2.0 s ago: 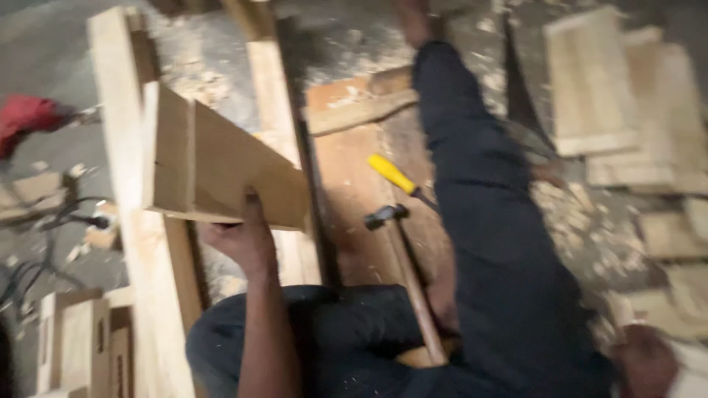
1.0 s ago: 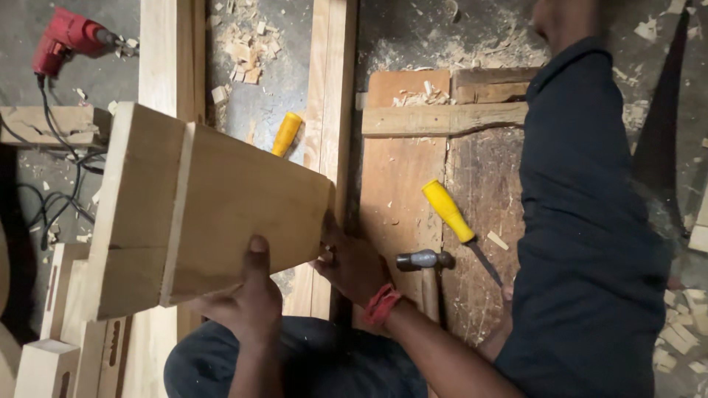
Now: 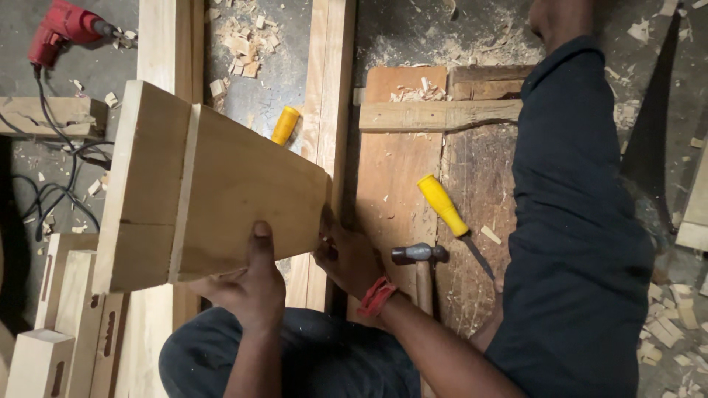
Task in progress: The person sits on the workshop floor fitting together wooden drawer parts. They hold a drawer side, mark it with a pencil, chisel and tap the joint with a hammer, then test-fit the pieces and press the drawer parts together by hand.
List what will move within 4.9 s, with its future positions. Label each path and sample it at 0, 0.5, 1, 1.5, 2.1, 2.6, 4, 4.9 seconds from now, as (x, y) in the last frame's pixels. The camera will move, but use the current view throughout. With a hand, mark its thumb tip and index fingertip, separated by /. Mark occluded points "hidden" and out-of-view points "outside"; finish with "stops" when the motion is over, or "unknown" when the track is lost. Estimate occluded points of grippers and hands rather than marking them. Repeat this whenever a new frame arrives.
wooden board with tenon ends: (216, 190) (219, 190) (217, 188) (207, 188) (202, 195) (197, 195) (203, 188) (344, 176)
red pencil: hidden hidden hidden (376, 247) (347, 253) (347, 257) (353, 250) (487, 219)
left hand: (258, 226)/(213, 221) (263, 227)/(217, 221) (260, 226)/(228, 220) (251, 222)/(211, 216) (244, 223)/(207, 217) (242, 223)/(208, 220) (241, 221)/(213, 217) (324, 222)/(267, 162)
right hand: (319, 246)/(327, 201) (316, 248)/(323, 207) (318, 252)/(323, 230) (361, 237)/(347, 232) (331, 234)/(331, 235) (331, 236)/(328, 237) (340, 233)/(333, 234) (428, 210)/(430, 184)

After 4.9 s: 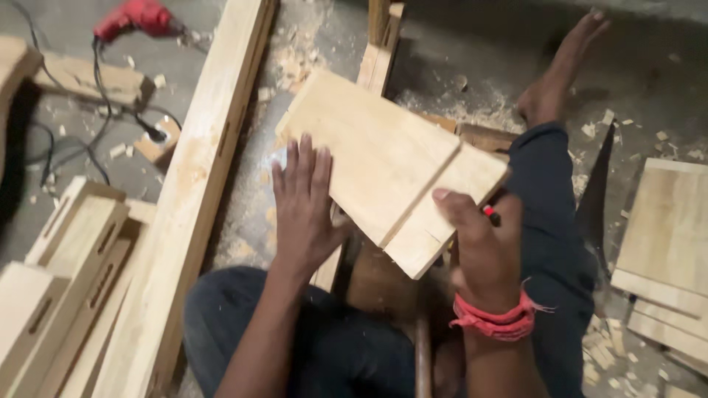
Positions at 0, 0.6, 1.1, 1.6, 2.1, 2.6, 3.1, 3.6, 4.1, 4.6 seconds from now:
wooden board with tenon ends: (382, 168) (242, 145) (241, 145) (235, 145) (230, 143) (238, 140) stops
red pencil: (488, 211) (423, 246) (329, 239) (322, 243) (322, 243) (326, 245) stops
left hand: (346, 211)/(322, 146) (277, 194)/(269, 180) (280, 193)/(269, 178) (282, 196)/(269, 181) stops
right hand: (448, 197)/(447, 184) (404, 228)/(390, 221) (309, 242)/(327, 206) (305, 241)/(313, 203) (303, 239)/(313, 200) (340, 229)/(335, 214) (322, 236)/(320, 225) stops

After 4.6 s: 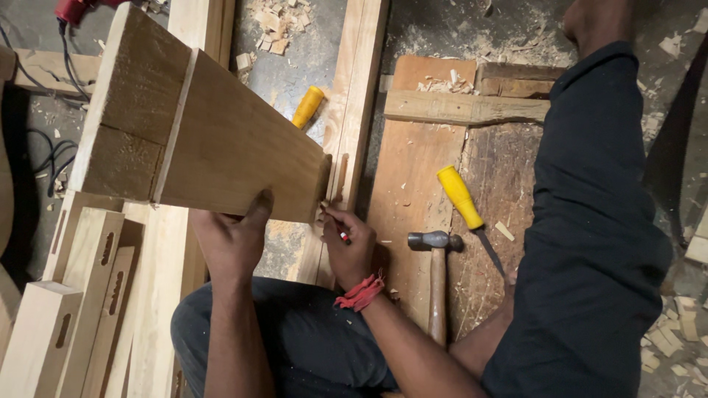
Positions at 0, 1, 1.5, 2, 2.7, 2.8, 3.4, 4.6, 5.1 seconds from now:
wooden board with tenon ends: (206, 129) (196, 135) (343, 165) (360, 170) (346, 165) (346, 165) (349, 149) (344, 140) (347, 140)
red pencil: (338, 230) hidden hidden (423, 208) (462, 188) (474, 192) hidden hidden hidden
wide chisel with yellow handle: (305, 109) (305, 109) (305, 109) (295, 132) (217, 100) (264, 81) (413, 294) (377, 296) (381, 291)
left hand: (267, 191)/(254, 181) (243, 178)/(220, 158) (325, 162)/(321, 168) (304, 134)/(292, 140) (233, 128)/(232, 119) (253, 121)/(268, 106) (371, 196)/(360, 151) (370, 229)/(354, 149) (372, 228)/(355, 149)
right hand: (327, 218)/(324, 207) (398, 199)/(382, 211) (496, 213)/(487, 220) (397, 212)/(402, 197) (426, 181)/(440, 164) (439, 184)/(452, 161) (427, 294)/(440, 265) (397, 291)/(400, 249) (408, 281)/(414, 253)

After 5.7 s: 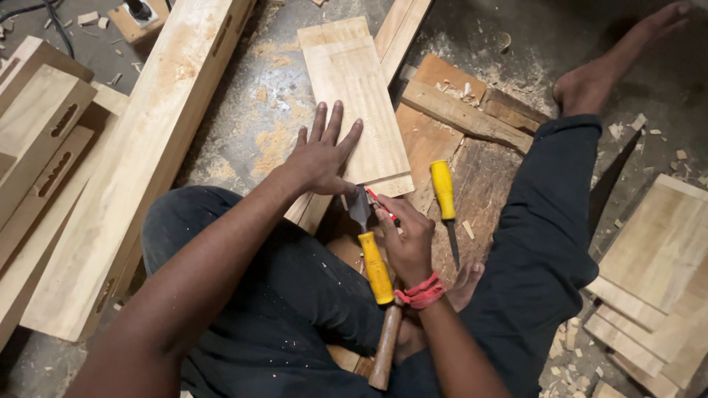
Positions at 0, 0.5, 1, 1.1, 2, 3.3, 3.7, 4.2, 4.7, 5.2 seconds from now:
wooden board with tenon ends: (354, 108) (354, 108) (356, 113) (356, 123) (330, 124) (339, 123) (347, 124) stops
red pencil: (383, 207) (398, 214) (400, 249) (426, 254) (411, 260) (416, 255) (411, 263) (384, 255) (386, 253) (390, 251)
wide chisel with yellow handle: (370, 245) (370, 245) (388, 254) (413, 253) (411, 247) (412, 249) (404, 255) (363, 248) (354, 245) (351, 244)
left hand: (351, 198)/(360, 121) (351, 197)/(359, 121) (366, 188)/(361, 123) (367, 191)/(364, 131) (347, 105)/(302, 73) (375, 108)/(347, 63) (375, 107)/(350, 69) (353, 194)/(369, 115) (360, 201)/(373, 112) (360, 200)/(373, 113)
right hand: (382, 211)/(380, 196) (384, 213)/(386, 215) (379, 250)/(389, 250) (404, 249)/(409, 255) (389, 252)/(399, 235) (395, 246)/(407, 226) (389, 252)/(401, 228) (362, 248)/(373, 222) (368, 246)/(379, 221) (372, 242)/(382, 220)

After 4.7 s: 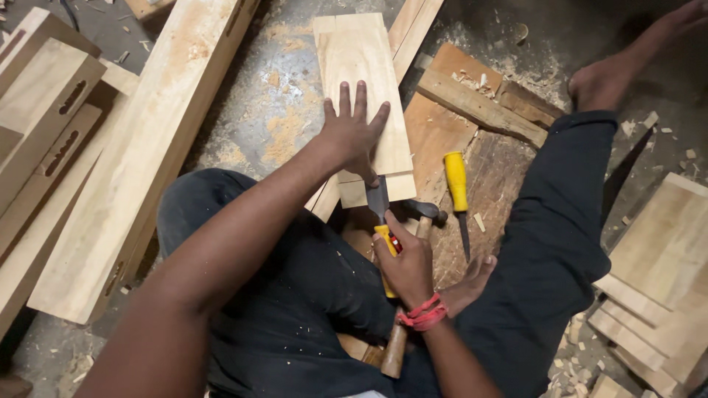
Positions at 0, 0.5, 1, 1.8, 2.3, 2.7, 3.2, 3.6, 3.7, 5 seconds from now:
wooden board with tenon ends: (363, 108) (363, 109) (362, 109) (362, 109) (365, 116) (363, 116) (363, 117) (366, 114) (365, 120) (336, 155)
red pencil: (395, 243) (399, 242) (368, 223) (408, 230) (420, 244) (453, 223) (488, 201) (447, 201) (426, 209) (453, 194)
wide chisel with yellow handle: (383, 232) (384, 232) (378, 200) (383, 232) (410, 235) (482, 201) stops
left hand: (369, 190)/(385, 101) (369, 190)/(385, 102) (369, 190)/(385, 102) (368, 191)/(385, 104) (378, 134)/(350, 74) (363, 112)/(307, 76) (356, 108)/(326, 93) (360, 100)/(315, 51) (360, 99)/(310, 50) (389, 197)/(363, 114)
right hand: (377, 236)/(388, 212) (381, 232)/(392, 211) (361, 231)/(369, 205) (389, 232)/(393, 220) (403, 238)/(417, 222) (470, 207)/(485, 200) (465, 202)/(485, 189) (414, 210)/(448, 180) (392, 222)/(427, 184) (444, 185)/(437, 178)

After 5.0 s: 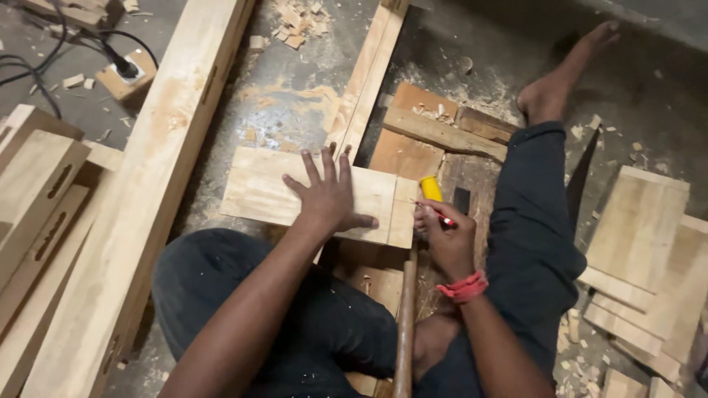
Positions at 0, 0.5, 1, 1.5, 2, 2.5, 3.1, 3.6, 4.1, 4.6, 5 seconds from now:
wooden board with tenon ends: (321, 196) (320, 196) (331, 196) (346, 190) (345, 192) (333, 191) (325, 203) (307, 174) (321, 158) (321, 166) (363, 185)
red pencil: (437, 216) (430, 207) (342, 151) (287, 160) (287, 149) (392, 142) (383, 226) (410, 263) hidden hidden hidden
left hand: (377, 227)/(340, 154) (377, 228)/(341, 155) (389, 223)/(358, 152) (400, 227)/(375, 158) (399, 227)/(377, 160) (387, 222)/(362, 153) (352, 170)/(289, 148) (266, 148)/(323, 129) (261, 149)/(316, 131) (260, 148)/(316, 130) (316, 162)/(367, 156)
right hand: (426, 208)/(419, 202) (420, 204)/(413, 204) (329, 153)/(321, 152) (280, 160)/(280, 162) (280, 152)/(277, 153) (381, 125)/(375, 125) (361, 227)/(373, 216) (395, 259)/(395, 237) (545, 365)/(547, 359) (543, 164)/(563, 145) (572, 100)/(662, 34)

